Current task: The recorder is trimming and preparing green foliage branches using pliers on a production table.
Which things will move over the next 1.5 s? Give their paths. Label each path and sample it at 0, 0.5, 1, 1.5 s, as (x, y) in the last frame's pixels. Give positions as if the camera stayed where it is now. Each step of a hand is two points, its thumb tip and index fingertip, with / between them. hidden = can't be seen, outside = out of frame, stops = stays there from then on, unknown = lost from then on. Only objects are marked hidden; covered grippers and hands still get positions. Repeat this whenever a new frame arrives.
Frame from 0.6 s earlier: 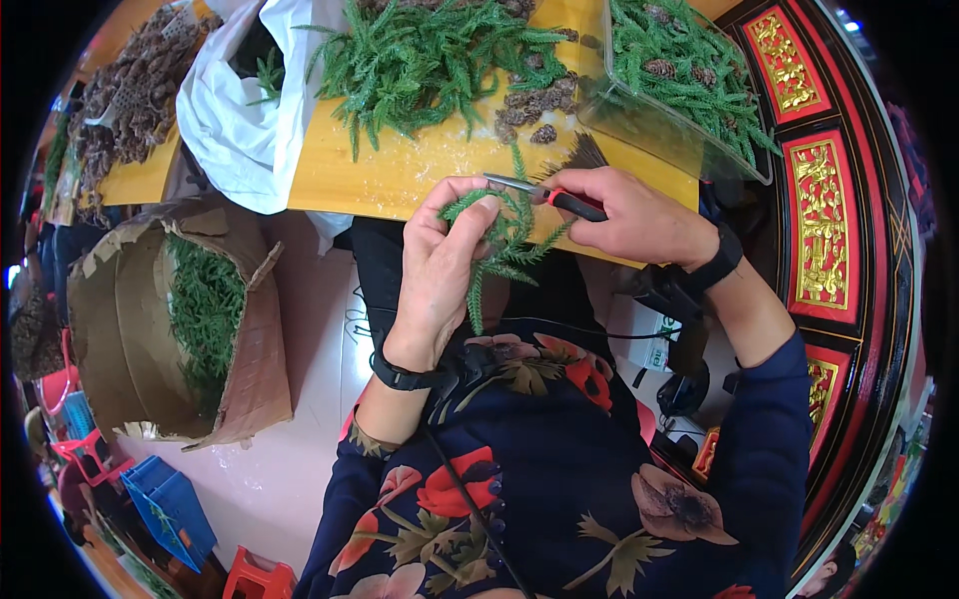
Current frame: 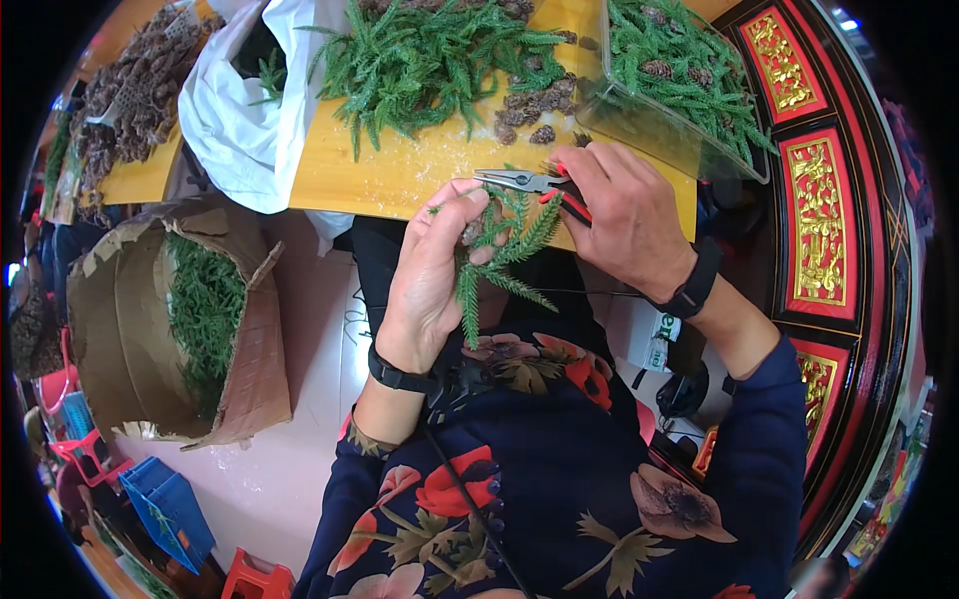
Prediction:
red and black needle-nose pliers: (544, 184) (539, 177) (559, 194) (558, 206)
left hand: (476, 193)/(487, 187) (471, 194)/(486, 192) (488, 203)/(495, 193) (492, 206)/(494, 190)
right hand: (569, 202)/(562, 159) (577, 176)/(566, 127) (583, 225)/(575, 188) (569, 253)/(548, 232)

